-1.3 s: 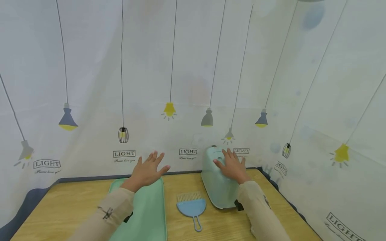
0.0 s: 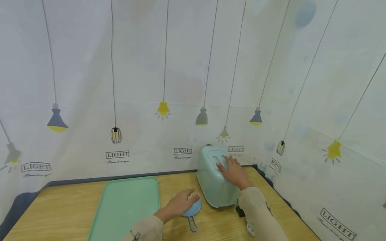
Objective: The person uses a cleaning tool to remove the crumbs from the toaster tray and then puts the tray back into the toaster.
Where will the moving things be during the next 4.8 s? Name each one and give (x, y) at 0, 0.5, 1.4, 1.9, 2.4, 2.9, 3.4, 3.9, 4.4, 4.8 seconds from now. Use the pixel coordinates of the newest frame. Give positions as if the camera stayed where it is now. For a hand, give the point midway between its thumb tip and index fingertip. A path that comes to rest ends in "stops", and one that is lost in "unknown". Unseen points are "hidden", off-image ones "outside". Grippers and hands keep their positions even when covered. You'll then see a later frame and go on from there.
left hand: (198, 188) (203, 199) (215, 205) (212, 198) (214, 198) (219, 198) (220, 198) (219, 200) (226, 204) (228, 206)

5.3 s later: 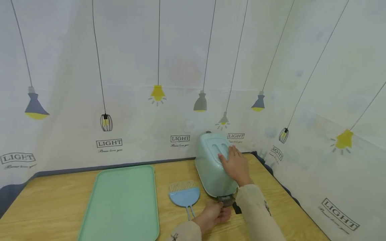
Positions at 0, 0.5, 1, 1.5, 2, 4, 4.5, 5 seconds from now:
metal toaster crumb tray: (226, 199) (226, 199) (227, 200) (229, 205) (231, 212) hidden (182, 209) (170, 204)
left hand: (224, 201) (223, 198) (222, 198) (228, 209) (231, 220) unknown
right hand: (224, 149) (225, 149) (226, 147) (226, 147) (226, 147) (224, 148) (223, 147) (211, 152)

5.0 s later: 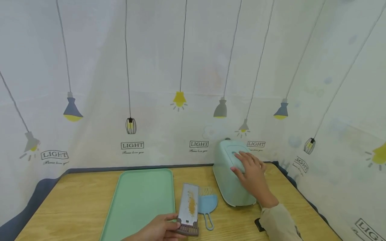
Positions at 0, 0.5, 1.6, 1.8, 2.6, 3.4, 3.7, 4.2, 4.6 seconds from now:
metal toaster crumb tray: (189, 209) (176, 203) (163, 205) (162, 205) (157, 205) (153, 206) (149, 205) (141, 207) (140, 210)
small blue hand brush: (206, 203) (206, 203) (206, 203) (199, 201) (194, 200) (191, 189) (187, 185) (168, 188) (157, 196)
left hand: (181, 217) (167, 211) (155, 214) (154, 215) (150, 215) (143, 216) (140, 215) (133, 216) (131, 218)
right hand: (231, 159) (211, 180) (206, 210) (205, 209) (201, 207) (200, 191) (196, 184) (183, 180) (171, 182)

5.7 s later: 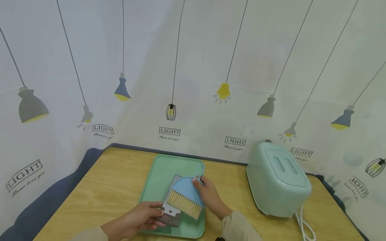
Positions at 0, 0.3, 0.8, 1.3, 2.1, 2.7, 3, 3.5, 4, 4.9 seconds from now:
metal toaster crumb tray: (172, 204) (172, 203) (173, 202) (172, 203) (171, 203) (170, 203) (170, 203) (169, 202) (168, 199) (168, 194)
small blue hand brush: (188, 195) (189, 192) (189, 188) (190, 184) (192, 178) (196, 174) (197, 174) (196, 177) (192, 185) (183, 201)
right hand: (193, 178) (195, 174) (197, 170) (198, 167) (201, 163) (205, 161) (206, 161) (205, 162) (200, 169) (190, 183)

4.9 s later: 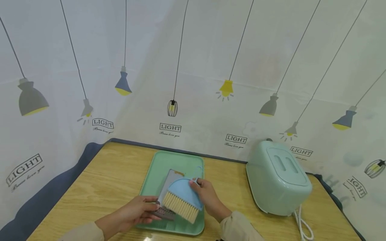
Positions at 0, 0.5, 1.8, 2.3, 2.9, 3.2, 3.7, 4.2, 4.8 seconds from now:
metal toaster crumb tray: (168, 191) (168, 190) (172, 199) (173, 199) (173, 197) (171, 196) stops
small blue hand brush: (183, 197) (181, 198) (188, 180) (191, 176) (191, 173) (194, 173) (196, 174) (198, 176) (193, 183)
right hand: (190, 180) (188, 180) (197, 165) (199, 161) (199, 159) (200, 160) (203, 161) (207, 162) (202, 168)

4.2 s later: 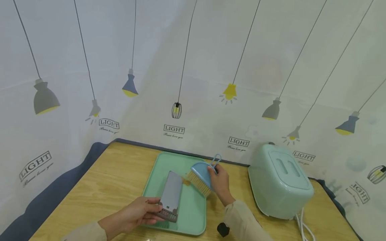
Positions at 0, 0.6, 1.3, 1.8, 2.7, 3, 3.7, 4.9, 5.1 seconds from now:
metal toaster crumb tray: (171, 195) (171, 196) (173, 196) (173, 196) (172, 204) (172, 201) (174, 202) (173, 195) (171, 192)
small blue hand brush: (201, 177) (196, 184) (182, 197) (182, 198) (186, 187) (189, 183) (191, 178) (199, 176) (200, 178)
left hand: (163, 200) (165, 201) (170, 202) (171, 204) (166, 205) (166, 205) (166, 207) (165, 201) (164, 200)
right hand: (209, 163) (205, 169) (189, 181) (188, 180) (195, 174) (197, 171) (199, 168) (205, 165) (206, 166)

